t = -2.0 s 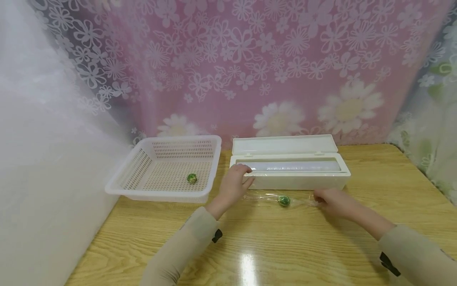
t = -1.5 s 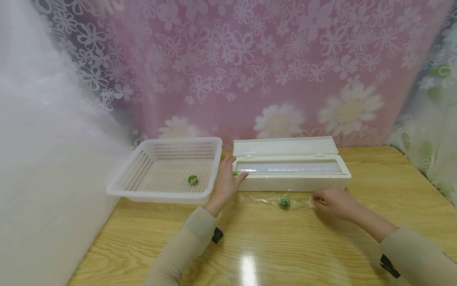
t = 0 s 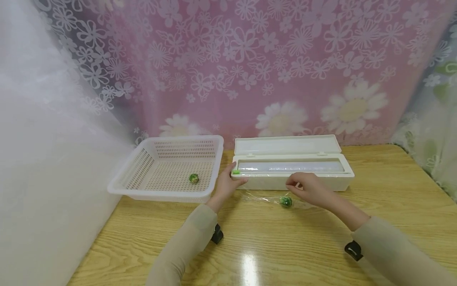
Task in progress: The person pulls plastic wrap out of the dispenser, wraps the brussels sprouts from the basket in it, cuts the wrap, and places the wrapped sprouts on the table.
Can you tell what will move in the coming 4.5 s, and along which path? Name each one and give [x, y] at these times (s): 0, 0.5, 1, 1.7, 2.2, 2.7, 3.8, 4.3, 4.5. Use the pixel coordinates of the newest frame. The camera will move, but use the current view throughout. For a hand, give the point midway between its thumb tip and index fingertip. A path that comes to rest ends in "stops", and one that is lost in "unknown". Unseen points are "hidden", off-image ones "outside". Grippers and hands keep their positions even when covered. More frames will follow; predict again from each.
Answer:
green slide cutter: [236, 172] [236, 172] [236, 172] [237, 172] hidden hidden hidden [270, 172] [277, 173]
right hand: [290, 187] [263, 176] [243, 172] [239, 172] [243, 172] [244, 172] [247, 172] [273, 172] [281, 172]

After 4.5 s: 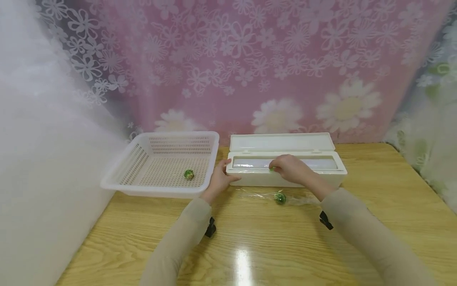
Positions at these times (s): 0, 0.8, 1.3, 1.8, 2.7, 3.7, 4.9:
green slide cutter: [272, 170] [295, 169] [311, 169] [314, 169] [333, 169] [336, 169] [342, 168]
left hand: [241, 167] [241, 168] [241, 168] [241, 168] [241, 167] [241, 167] [250, 164]
right hand: [276, 169] [299, 169] [315, 169] [318, 170] [337, 170] [341, 169] [313, 184]

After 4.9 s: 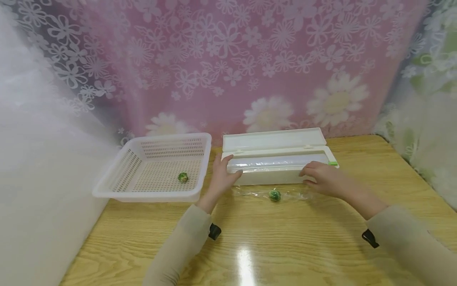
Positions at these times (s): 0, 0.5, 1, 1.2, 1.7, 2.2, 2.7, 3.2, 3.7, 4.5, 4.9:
green brussels sprout: [275, 195] [275, 195] [273, 195] [274, 197] [277, 201] [281, 207] [280, 213] [280, 210] [282, 207] stops
clear plastic wrap sheet: [274, 193] [274, 193] [270, 189] [270, 191] [274, 191] [276, 196] [278, 205] [277, 205] [280, 204] stops
left hand: [243, 163] [264, 186] [271, 195] [272, 196] [275, 202] [278, 207] [275, 214] [275, 210] [284, 207] stops
right hand: [306, 180] [282, 195] [279, 196] [279, 199] [281, 203] [284, 208] [285, 216] [284, 211] [286, 206] stops

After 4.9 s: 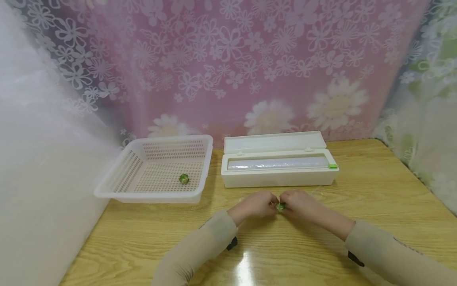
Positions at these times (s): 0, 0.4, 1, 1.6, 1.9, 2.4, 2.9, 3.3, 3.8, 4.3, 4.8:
green brussels sprout: [281, 207] [280, 203] [280, 199] [278, 195] [279, 194] [277, 192] [277, 181] [273, 167] [267, 164] [256, 162] [258, 164]
clear plastic wrap sheet: [280, 203] [279, 201] [280, 197] [278, 195] [278, 193] [277, 191] [273, 179] [273, 168] [268, 169] [258, 167] [260, 169]
left hand: [282, 208] [283, 205] [283, 198] [281, 195] [279, 195] [279, 194] [257, 169] [240, 156] [272, 167] [257, 162] [259, 164]
right hand: [287, 208] [284, 203] [288, 200] [288, 198] [287, 196] [286, 193] [281, 186] [275, 171] [270, 170] [274, 165] [268, 169]

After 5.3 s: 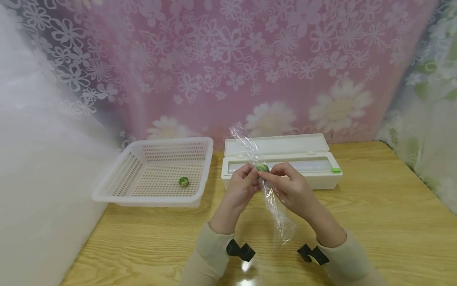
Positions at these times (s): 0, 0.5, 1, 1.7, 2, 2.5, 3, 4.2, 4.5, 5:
clear plastic wrap sheet: [264, 176] [264, 177] [264, 176] [262, 170] [262, 169] [260, 166] [258, 164] [265, 167] stops

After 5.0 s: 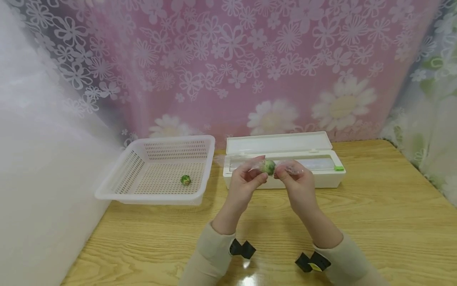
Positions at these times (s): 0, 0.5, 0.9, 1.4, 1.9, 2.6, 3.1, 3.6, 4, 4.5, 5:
clear plastic wrap sheet: [268, 167] [266, 166] [260, 160] [265, 158] [272, 158] [271, 153] [272, 152] [274, 162] [276, 171] [275, 169] [290, 174]
right hand: [279, 169] [277, 172] [277, 166] [281, 173] [277, 177] [282, 170] [285, 166] [280, 172] [276, 179] [276, 174] [275, 170]

